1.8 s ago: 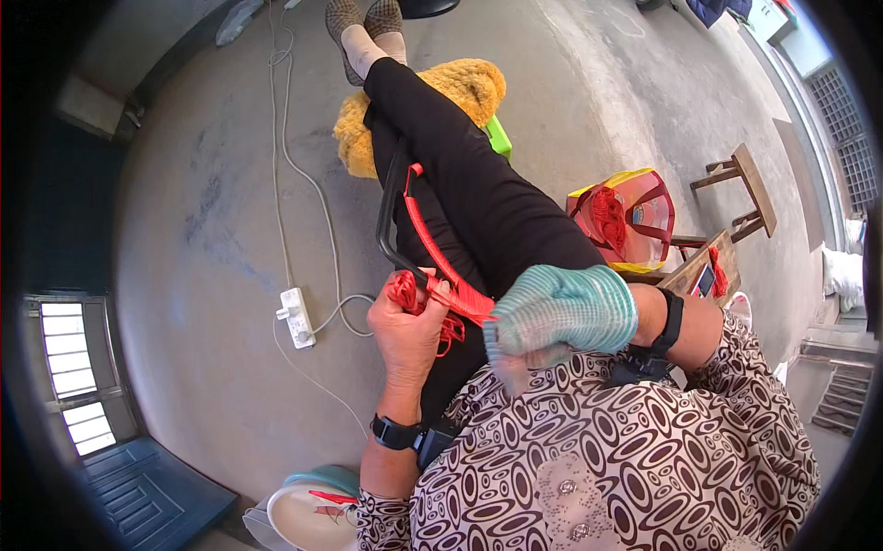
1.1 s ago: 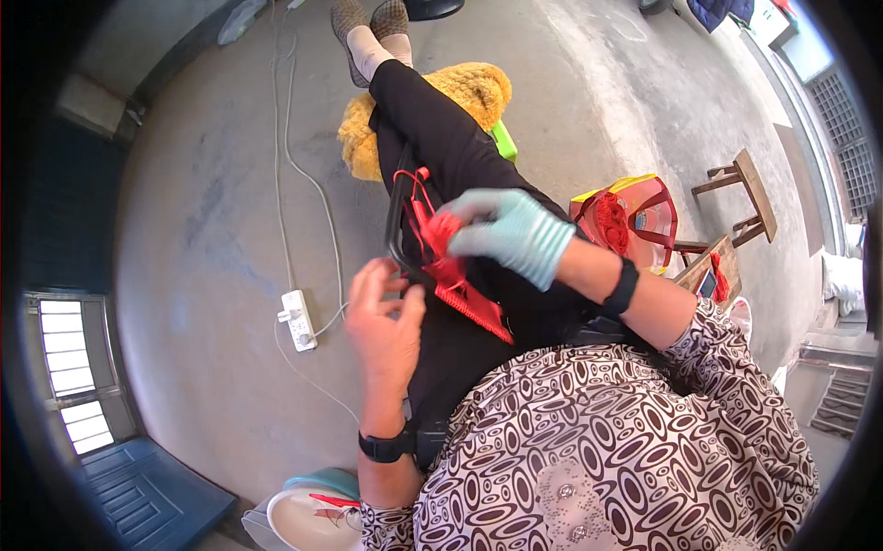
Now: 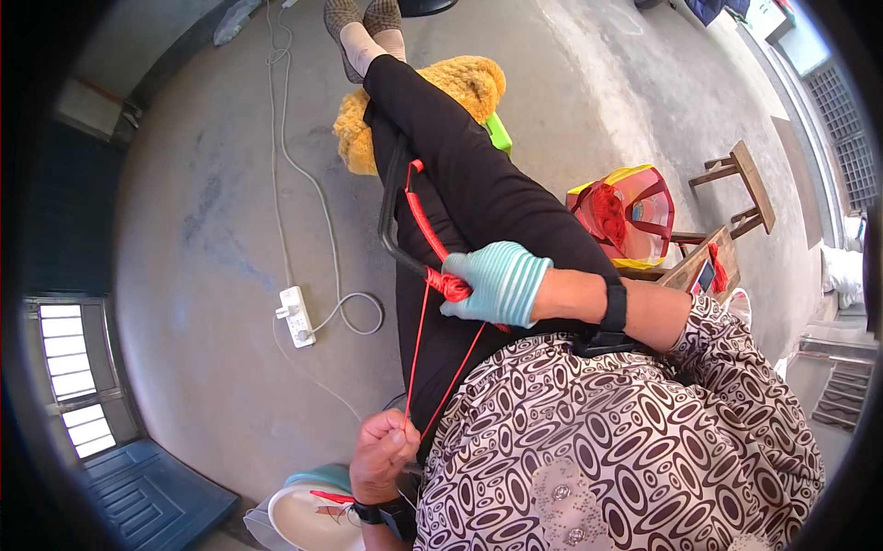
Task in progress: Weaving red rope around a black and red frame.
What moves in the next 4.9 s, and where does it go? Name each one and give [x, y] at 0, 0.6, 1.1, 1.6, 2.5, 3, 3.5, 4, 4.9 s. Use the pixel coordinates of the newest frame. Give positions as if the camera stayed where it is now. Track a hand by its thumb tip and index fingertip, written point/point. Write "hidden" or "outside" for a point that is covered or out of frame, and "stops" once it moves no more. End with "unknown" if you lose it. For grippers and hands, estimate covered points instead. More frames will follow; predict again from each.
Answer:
bundle of red rope: [453, 287] [402, 244] [248, 496] [407, 304] [434, 211] [519, 276] [509, 281] [383, 264] [426, 292]
left hand: [396, 428]/[411, 436] [413, 270]/[416, 254] [189, 500]/[207, 493] [432, 294]/[415, 283] [385, 285]/[369, 262] [367, 367]/[400, 343] [385, 423]/[410, 413] [396, 266]/[404, 257] [443, 288]/[430, 297]
right hand: [448, 308]/[459, 275] [424, 239]/[422, 224] [408, 331]/[393, 305] [525, 356]/[509, 357] [459, 191]/[449, 189] [473, 244]/[468, 255] [463, 231]/[462, 250] [427, 232]/[426, 217] [514, 377]/[514, 373]

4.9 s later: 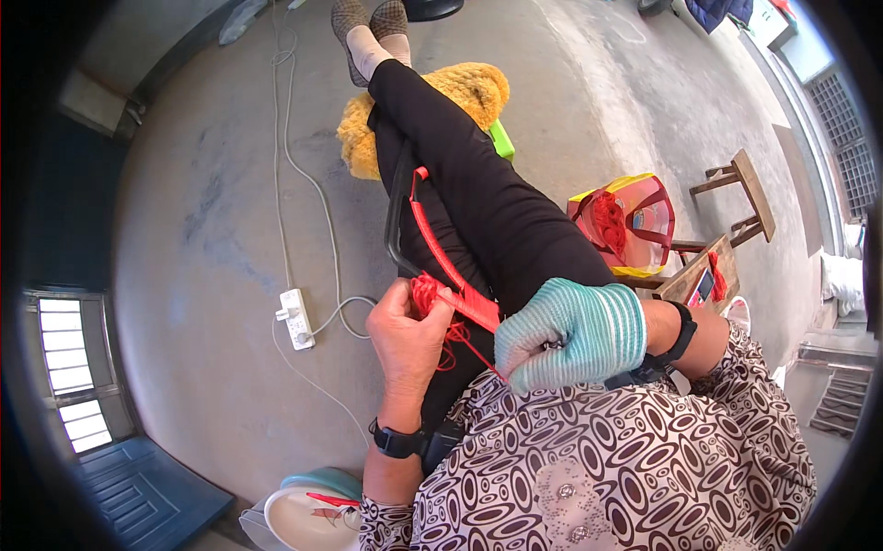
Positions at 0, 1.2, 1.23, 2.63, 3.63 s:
bundle of red rope: [426, 296] [558, 284] [544, 274] [356, 348] [372, 308]
left hand: [443, 293]/[430, 301] [340, 338]/[383, 326] [348, 340]/[389, 325] [320, 343]/[338, 336] [361, 315]/[343, 300]
right hand: [512, 381]/[512, 377] [535, 287]/[508, 304] [506, 256]/[486, 278] [425, 275]/[408, 203] [459, 236]/[446, 217]

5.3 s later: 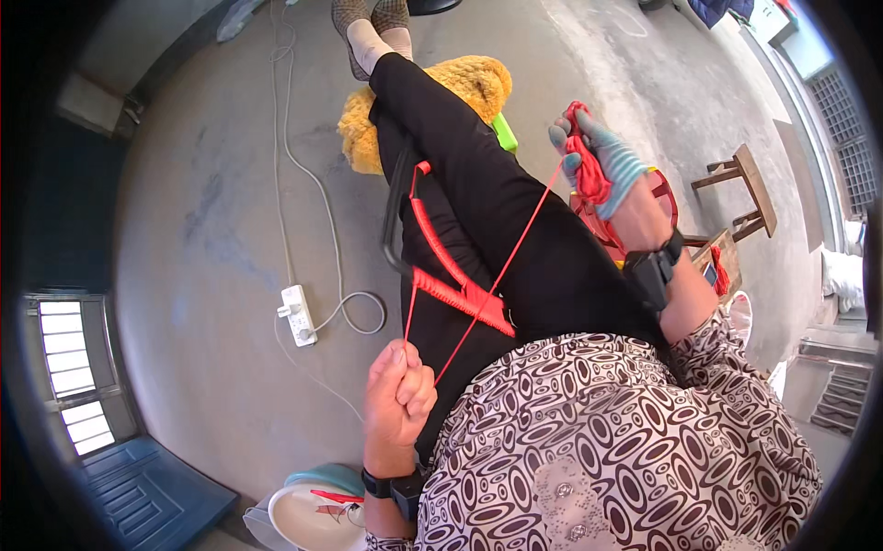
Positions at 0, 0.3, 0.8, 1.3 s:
bundle of red rope: [585, 160] [471, 207] [336, 350] [383, 319]
left hand: [397, 350]/[409, 363] [383, 267]/[381, 237] [284, 334]/[305, 342] [388, 304]/[381, 299]
right hand: [582, 108]/[568, 116] [463, 190]/[459, 181] [422, 276]/[402, 200] [524, 352]/[505, 354]

